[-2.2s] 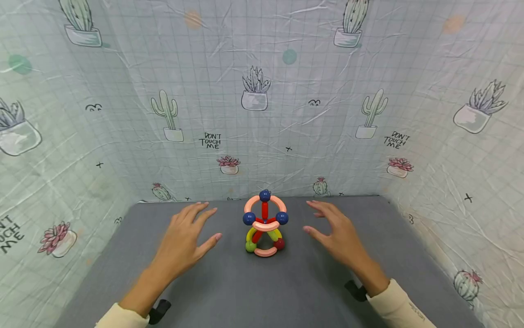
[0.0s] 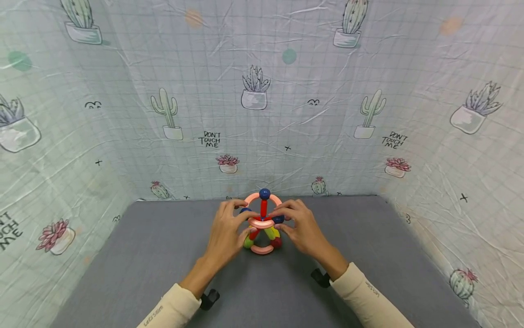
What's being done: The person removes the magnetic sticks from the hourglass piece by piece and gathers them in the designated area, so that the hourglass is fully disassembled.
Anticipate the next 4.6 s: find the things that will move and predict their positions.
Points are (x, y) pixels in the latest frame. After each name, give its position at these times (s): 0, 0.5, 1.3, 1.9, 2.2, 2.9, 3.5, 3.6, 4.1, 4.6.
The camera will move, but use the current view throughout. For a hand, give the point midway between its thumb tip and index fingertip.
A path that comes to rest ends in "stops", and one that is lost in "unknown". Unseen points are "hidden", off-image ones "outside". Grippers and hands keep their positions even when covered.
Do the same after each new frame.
pink curved magnetic stick: (262, 224) (262, 224) (262, 225) (259, 227) (255, 227) (247, 226) (240, 224) (239, 223) (235, 217) (232, 210)
left hand: (255, 224) (259, 225) (261, 228) (258, 225) (256, 225) (247, 225) (240, 224) (239, 223) (237, 214) (230, 208)

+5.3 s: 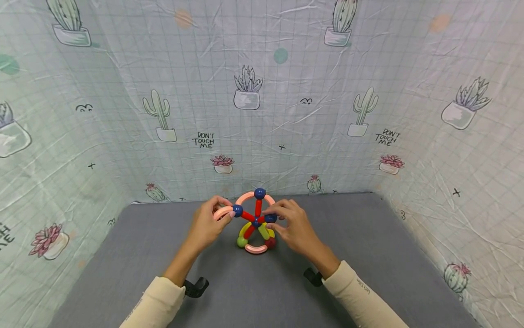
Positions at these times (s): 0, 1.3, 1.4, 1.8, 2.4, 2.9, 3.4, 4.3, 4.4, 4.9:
pink curved magnetic stick: (222, 211) (212, 223) (207, 226) (181, 241) (146, 267) (143, 273) (141, 275) (138, 280) stops
left hand: (230, 211) (220, 222) (216, 226) (188, 238) (151, 267) (148, 271) (162, 256) (253, 226) (256, 224) (264, 220)

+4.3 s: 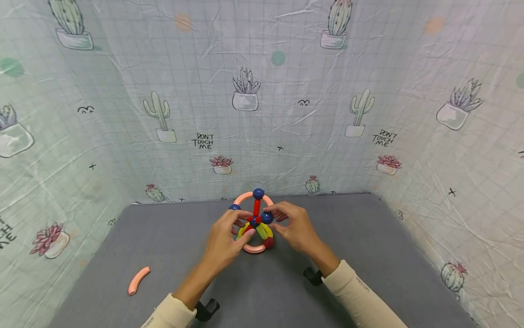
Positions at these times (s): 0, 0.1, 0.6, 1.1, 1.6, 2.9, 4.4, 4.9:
blue magnetic ball: (267, 217) (266, 217) (263, 217) (262, 219) (260, 220) (258, 222) (219, 210) (189, 208)
left hand: (252, 225) (255, 223) (262, 219) (262, 219) (261, 221) (263, 223) (222, 211) (189, 209)
right hand: (265, 219) (264, 219) (262, 219) (269, 207) (259, 194) (255, 196) stops

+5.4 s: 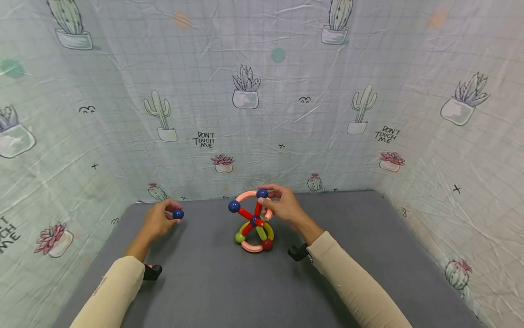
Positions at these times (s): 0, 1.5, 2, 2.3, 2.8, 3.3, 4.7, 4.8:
left hand: (178, 215) (239, 191) (253, 192) stops
right hand: (256, 195) (256, 194) (259, 193) (260, 194) (263, 197) (258, 223) (252, 226) (253, 228)

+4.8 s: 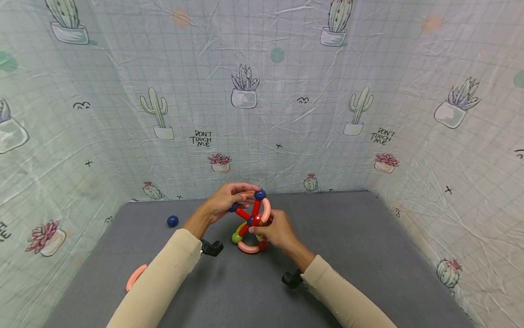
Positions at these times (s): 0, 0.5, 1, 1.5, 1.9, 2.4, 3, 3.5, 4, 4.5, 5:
red straight magnetic stick: (255, 220) (262, 233) (280, 236) (309, 230) (333, 229) (361, 234) (361, 241) stops
left hand: (251, 194) (251, 194) (251, 194) (251, 194) (251, 194) (251, 195) (251, 194) (252, 193) (252, 189) (249, 187) (247, 181)
right hand: (250, 227) (259, 239) (282, 242) (309, 239) (335, 238) (362, 243) (364, 246) (315, 226) (273, 200) (257, 193) (254, 193)

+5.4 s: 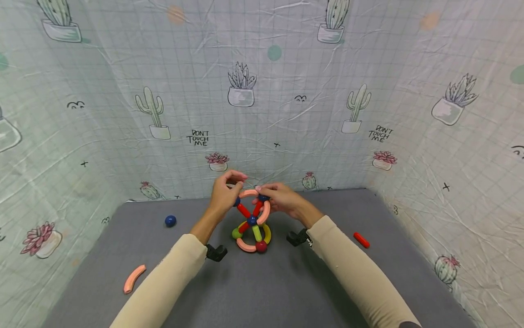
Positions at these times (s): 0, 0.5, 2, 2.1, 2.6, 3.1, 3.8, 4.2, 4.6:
pink curved magnetic stick: (265, 213) (265, 213) (247, 217) (240, 219) (184, 240) (143, 280) (148, 282) hidden hidden
left hand: (243, 180) (258, 205) (248, 214) (240, 218) (185, 241) (142, 279) (148, 276) (178, 251) (224, 207)

